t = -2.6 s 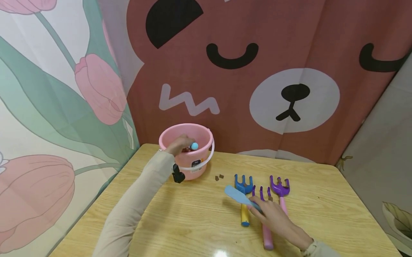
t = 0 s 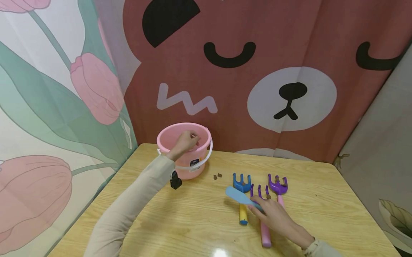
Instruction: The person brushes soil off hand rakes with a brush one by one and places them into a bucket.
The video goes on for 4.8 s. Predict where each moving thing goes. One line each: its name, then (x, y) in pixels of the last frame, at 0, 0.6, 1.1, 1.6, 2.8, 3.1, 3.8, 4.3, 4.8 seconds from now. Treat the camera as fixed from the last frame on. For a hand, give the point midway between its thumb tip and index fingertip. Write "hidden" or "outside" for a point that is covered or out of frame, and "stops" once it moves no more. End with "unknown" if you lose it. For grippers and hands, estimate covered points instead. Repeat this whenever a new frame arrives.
light blue brush: (243, 198) (245, 197) (255, 195) (257, 193) (261, 192) (262, 192) (262, 191) (263, 191) (266, 193)
left hand: (201, 138) (202, 139) (204, 140) (210, 143) (217, 155) (219, 158) (223, 172) (225, 181) (228, 186)
right hand: (250, 204) (254, 202) (263, 204) (264, 201) (267, 196) (267, 194) (268, 193) (269, 196) (272, 199)

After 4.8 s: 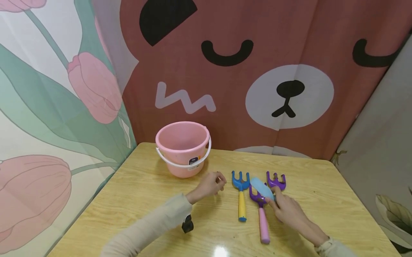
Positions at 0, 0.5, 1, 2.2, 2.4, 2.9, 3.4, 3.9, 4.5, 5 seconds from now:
blue hand rake with yellow handle: (241, 196) (241, 196) (241, 196) (241, 195) (241, 195) (241, 195) (239, 195) (235, 193) (229, 191) (226, 189)
left hand: (227, 184) (232, 190) (239, 195) (244, 206) (244, 206) (243, 206) (242, 205) (241, 200) (235, 195) (229, 188)

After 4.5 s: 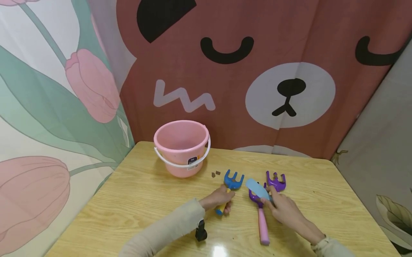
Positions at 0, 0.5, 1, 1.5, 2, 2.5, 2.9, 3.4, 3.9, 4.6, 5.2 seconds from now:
light blue brush: (259, 191) (258, 192) (256, 193) (253, 192) (252, 189) (248, 187) (248, 188) (250, 186) (249, 186) (247, 189) (251, 187)
left hand: (235, 195) (228, 188) (232, 196) (232, 195) (230, 196) (232, 195) (231, 192) (231, 197) (231, 199) (232, 197) (228, 192)
right hand: (265, 197) (264, 197) (261, 198) (258, 197) (257, 196) (253, 193) (252, 194) (256, 190) (255, 191) (252, 194) (257, 195)

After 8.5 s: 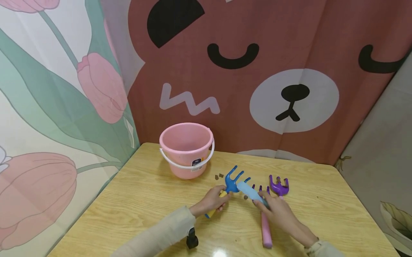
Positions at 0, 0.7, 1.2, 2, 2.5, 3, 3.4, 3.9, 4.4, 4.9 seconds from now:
blue hand rake with yellow handle: (223, 193) (221, 193) (221, 193) (222, 192) (220, 189) (219, 185) (218, 182) (217, 176) (218, 174) (219, 174)
left hand: (232, 197) (229, 197) (230, 198) (230, 198) (229, 192) (226, 188) (224, 186) (225, 178) stops

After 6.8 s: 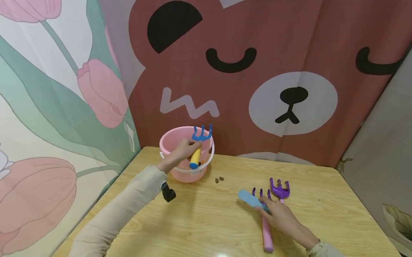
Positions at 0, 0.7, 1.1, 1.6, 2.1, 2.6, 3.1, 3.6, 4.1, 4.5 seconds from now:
blue hand rake with yellow handle: (199, 146) (192, 144) (193, 143) (193, 146) (191, 145) (190, 146) (190, 152) stops
left hand: (203, 149) (194, 146) (195, 144) (197, 146) (195, 146) (194, 149) (192, 147) (193, 148) (193, 146) (194, 144)

